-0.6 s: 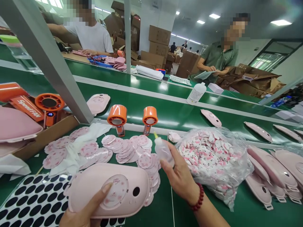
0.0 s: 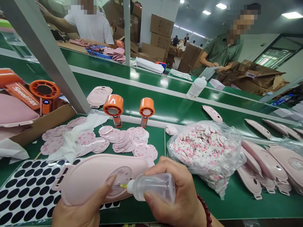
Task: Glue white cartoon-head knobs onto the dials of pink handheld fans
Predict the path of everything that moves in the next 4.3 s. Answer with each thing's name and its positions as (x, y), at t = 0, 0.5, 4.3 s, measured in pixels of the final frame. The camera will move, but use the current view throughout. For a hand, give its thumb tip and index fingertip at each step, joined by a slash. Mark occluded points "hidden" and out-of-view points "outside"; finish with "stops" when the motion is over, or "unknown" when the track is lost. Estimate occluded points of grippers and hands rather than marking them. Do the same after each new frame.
pink oval fan body: (102, 179) (101, 179) (125, 171)
small glue bottle with yellow nozzle: (152, 188) (155, 187) (162, 130)
left hand: (114, 176)/(101, 164) (115, 176)/(101, 164) (132, 166)/(121, 158)
right hand: (147, 194)/(145, 184) (148, 191)/(147, 183) (136, 178)/(134, 175)

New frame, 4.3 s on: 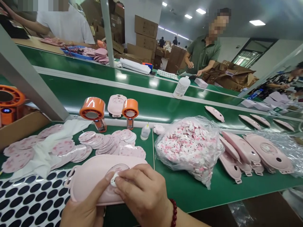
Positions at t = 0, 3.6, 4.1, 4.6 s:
pink oval fan body: (116, 105) hidden (80, 192) (68, 199)
small glue bottle with yellow nozzle: (145, 132) (144, 133) (153, 164) (134, 190)
right hand: (117, 185)/(115, 182) (142, 139)/(151, 125) (147, 174)/(153, 142) (127, 197)/(130, 183)

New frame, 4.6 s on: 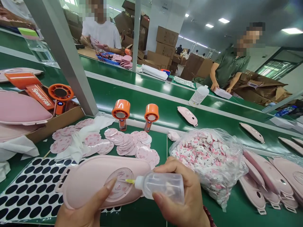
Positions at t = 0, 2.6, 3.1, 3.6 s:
pink oval fan body: (105, 182) hidden hidden (127, 181)
small glue bottle with yellow nozzle: (160, 187) (162, 135) stops
white cartoon-head knob: hidden hidden (147, 175) (136, 183)
right hand: (154, 193)/(156, 180) (186, 149)/(183, 149) (159, 184)/(148, 179) (139, 189)/(135, 184)

